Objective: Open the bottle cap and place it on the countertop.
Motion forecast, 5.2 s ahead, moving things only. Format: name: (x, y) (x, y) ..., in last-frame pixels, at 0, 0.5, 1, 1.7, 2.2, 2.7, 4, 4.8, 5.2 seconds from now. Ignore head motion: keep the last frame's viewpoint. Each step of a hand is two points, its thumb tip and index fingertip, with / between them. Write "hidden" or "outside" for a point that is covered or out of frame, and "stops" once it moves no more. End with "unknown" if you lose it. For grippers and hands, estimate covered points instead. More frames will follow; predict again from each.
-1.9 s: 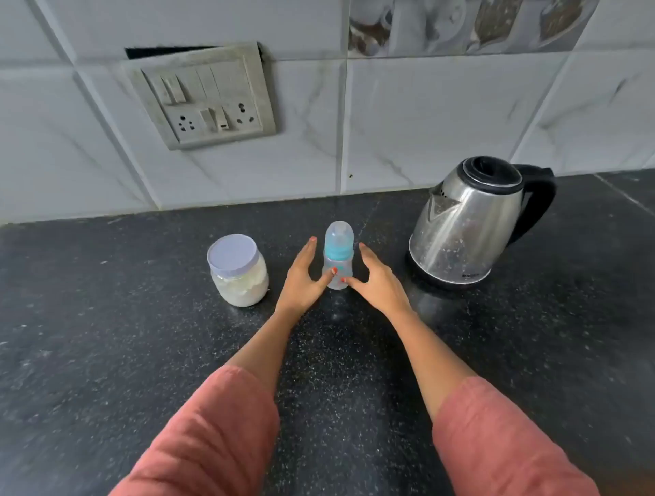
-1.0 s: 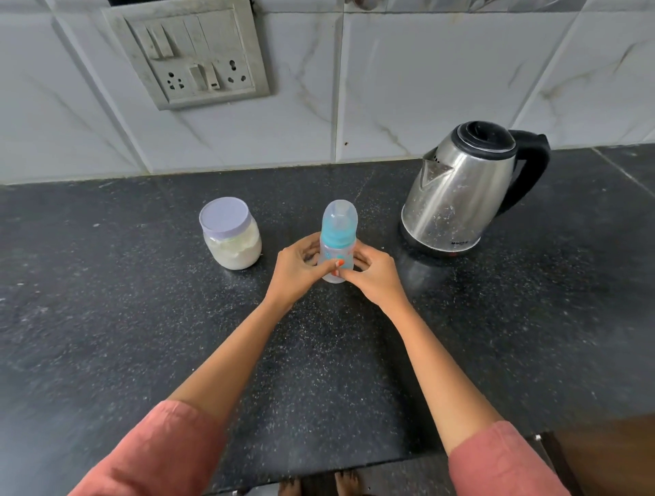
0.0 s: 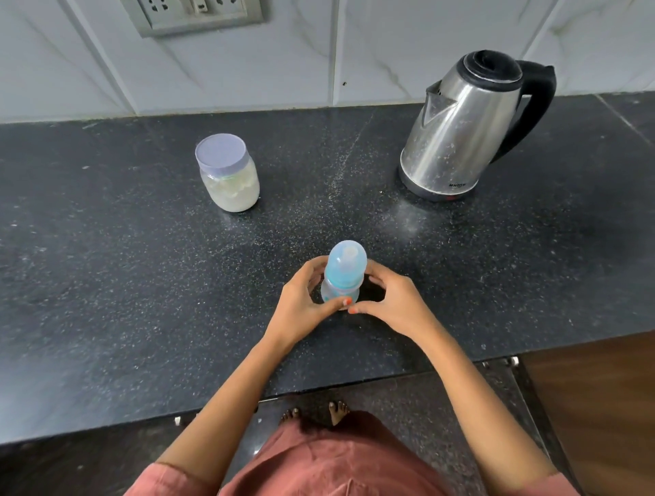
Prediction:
blue and clear bottle cap: (346, 265) (337, 265) (338, 272) (345, 266) (344, 267) (345, 266) (343, 265) (417, 252) (419, 279)
left hand: (350, 301)/(333, 260) (353, 300)/(344, 267) (350, 299)/(344, 274) (348, 301)/(339, 261) stops
right hand: (346, 311)/(350, 261) (331, 281)/(335, 241) (343, 285)/(322, 269) (351, 273)/(326, 255) (341, 273)/(327, 246) (342, 270)/(326, 245) (330, 278)/(319, 244) (411, 258)/(408, 225) (416, 287)/(416, 258)

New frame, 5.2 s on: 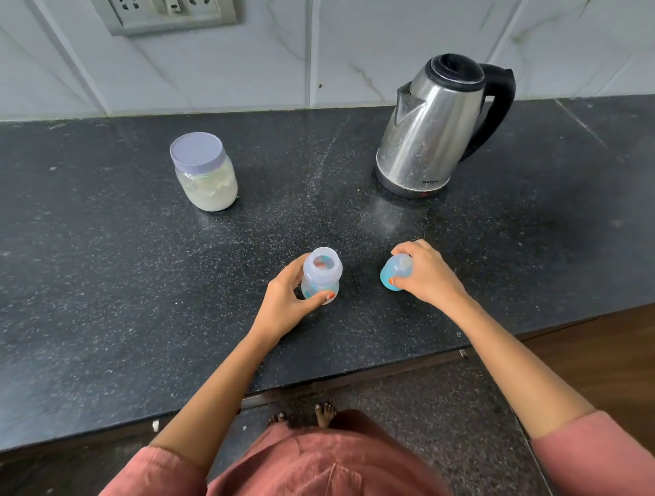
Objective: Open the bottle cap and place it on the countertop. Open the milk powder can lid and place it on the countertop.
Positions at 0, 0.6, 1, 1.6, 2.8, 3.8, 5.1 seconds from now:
clear milk powder jar: (208, 183) (208, 183) (208, 183) (208, 187) (198, 299) (187, 299) (195, 298)
lavender jar lid: (196, 151) (196, 151) (196, 151) (199, 155) (188, 268) (173, 272) (174, 271)
left hand: (330, 295)/(319, 254) (294, 269)/(279, 234) (215, 212)/(172, 183) (211, 204)/(186, 162) (208, 321)/(171, 261) (220, 304)/(182, 258) (221, 309)/(182, 255)
right hand: (393, 280)/(393, 252) (331, 222)/(334, 204) (233, 197)/(237, 154) (213, 197)/(218, 151) (195, 318)/(209, 247) (176, 300)/(162, 246) (168, 300)/(155, 251)

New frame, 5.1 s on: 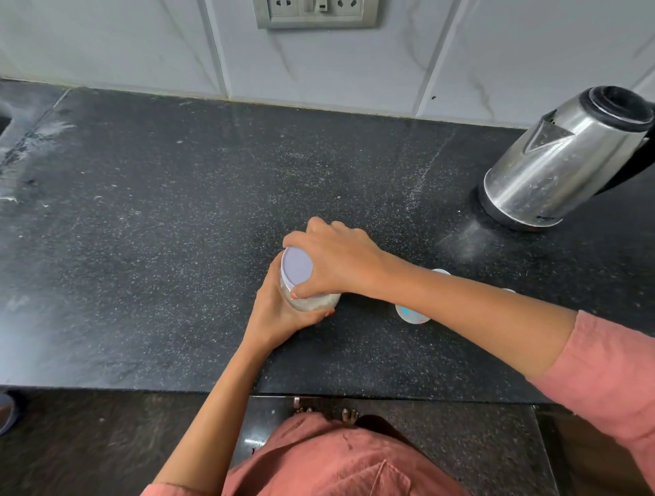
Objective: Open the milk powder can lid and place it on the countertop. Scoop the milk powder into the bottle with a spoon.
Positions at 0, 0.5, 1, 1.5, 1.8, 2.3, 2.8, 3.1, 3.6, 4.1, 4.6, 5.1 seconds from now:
clear milk powder jar: (310, 294) (310, 294) (309, 293) (312, 277) stops
lavender jar lid: (301, 265) (302, 266) (301, 265) (313, 203) (318, 218) stops
mint green measuring spoon: hidden hidden hidden (316, 274) (316, 274) (316, 274) (316, 274) (309, 273) (307, 259) (325, 278) (318, 277) (321, 283)
right hand: (291, 291)/(282, 241) (295, 295)/(279, 243) (294, 291)/(280, 238) (304, 218)/(288, 176) (304, 235)/(305, 198) (307, 233)/(310, 194) (318, 255)/(316, 256) (310, 275)/(310, 256) (325, 236)/(314, 238) (335, 253)/(326, 261) (320, 269)/(316, 266) (323, 266)/(319, 270)

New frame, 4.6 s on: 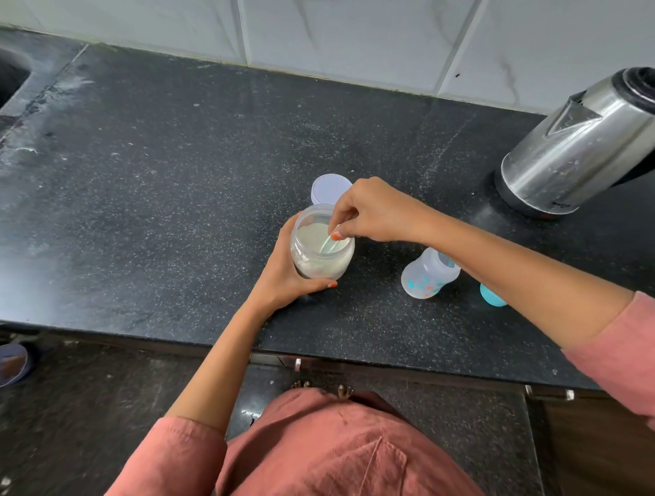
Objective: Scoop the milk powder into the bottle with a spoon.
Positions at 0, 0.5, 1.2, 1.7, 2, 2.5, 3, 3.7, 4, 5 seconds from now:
mint green measuring spoon: (329, 243) (330, 249) (330, 247) (327, 248) (329, 246) (325, 244) (324, 243) (339, 223) (340, 223) (347, 216)
right hand: (331, 233)/(327, 231) (334, 231)/(329, 236) (329, 237)/(325, 237) (324, 237)/(320, 236) (327, 232)/(323, 230) (323, 231)/(320, 231) (325, 231)/(321, 230) (362, 209)/(360, 207) (364, 211)/(361, 208) (376, 206)/(370, 203)

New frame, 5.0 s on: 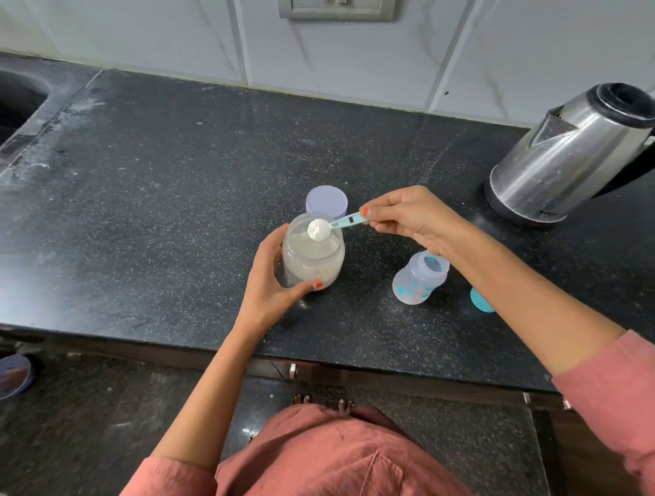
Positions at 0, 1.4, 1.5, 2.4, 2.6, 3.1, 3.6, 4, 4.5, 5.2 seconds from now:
clear baby bottle: (420, 278) (404, 285) (389, 285) (276, 263) (278, 257) (283, 251) (287, 250) stops
mint green measuring spoon: (337, 224) (334, 218) (334, 218) (334, 205) (327, 203) (316, 212) (314, 211) (313, 215) (319, 209) (327, 207)
left hand: (322, 282)/(291, 229) (424, 305)/(405, 261) (410, 308)/(389, 262) (299, 277)/(276, 236) (301, 270)/(278, 228) (308, 262)/(288, 224) (310, 261)/(298, 227) stops
right hand: (363, 213)/(358, 211) (363, 205)/(359, 204) (364, 206)/(360, 204) (367, 198)/(365, 196) (362, 196)/(358, 194) (349, 211)/(344, 202) (348, 222)/(351, 226) (349, 227)/(352, 230) (354, 226)/(357, 228) (358, 229)/(355, 218)

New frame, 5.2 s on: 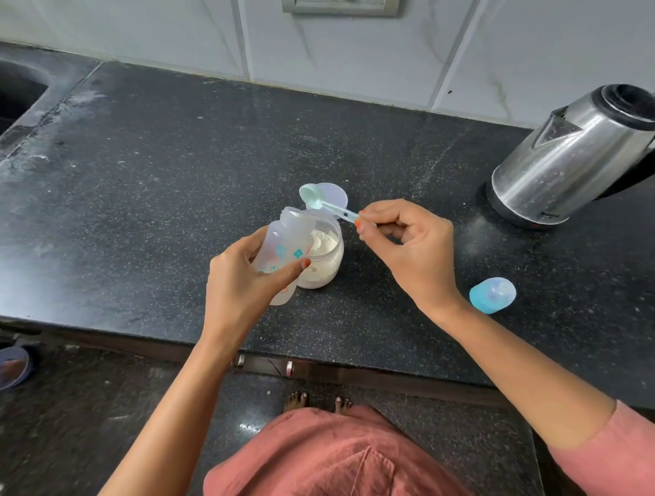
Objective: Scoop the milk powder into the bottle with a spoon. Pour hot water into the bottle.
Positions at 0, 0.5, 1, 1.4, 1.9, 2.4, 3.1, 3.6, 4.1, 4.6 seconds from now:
clear baby bottle: (285, 252) (284, 253) (275, 252) (263, 260) (276, 262) (331, 269) (476, 211) (492, 171) (492, 160) (484, 158)
mint green measuring spoon: (326, 205) (319, 221) (336, 207) (311, 235) (318, 242) (310, 243) stops
left hand: (309, 260)/(294, 224) (308, 263)/(293, 221) (299, 266)/(280, 228) (286, 274)/(262, 235) (308, 285)/(279, 240) (350, 301)/(338, 248) (494, 232)/(477, 193) (510, 186)/(490, 151) (509, 171)/(487, 143) (500, 169)/(479, 140)
right hand: (357, 227)/(354, 216) (356, 233)/(352, 225) (368, 215)/(368, 210) (326, 222)/(323, 221) (322, 233)/(319, 229) (374, 223)/(366, 216) (600, 164)/(601, 148) outside outside outside

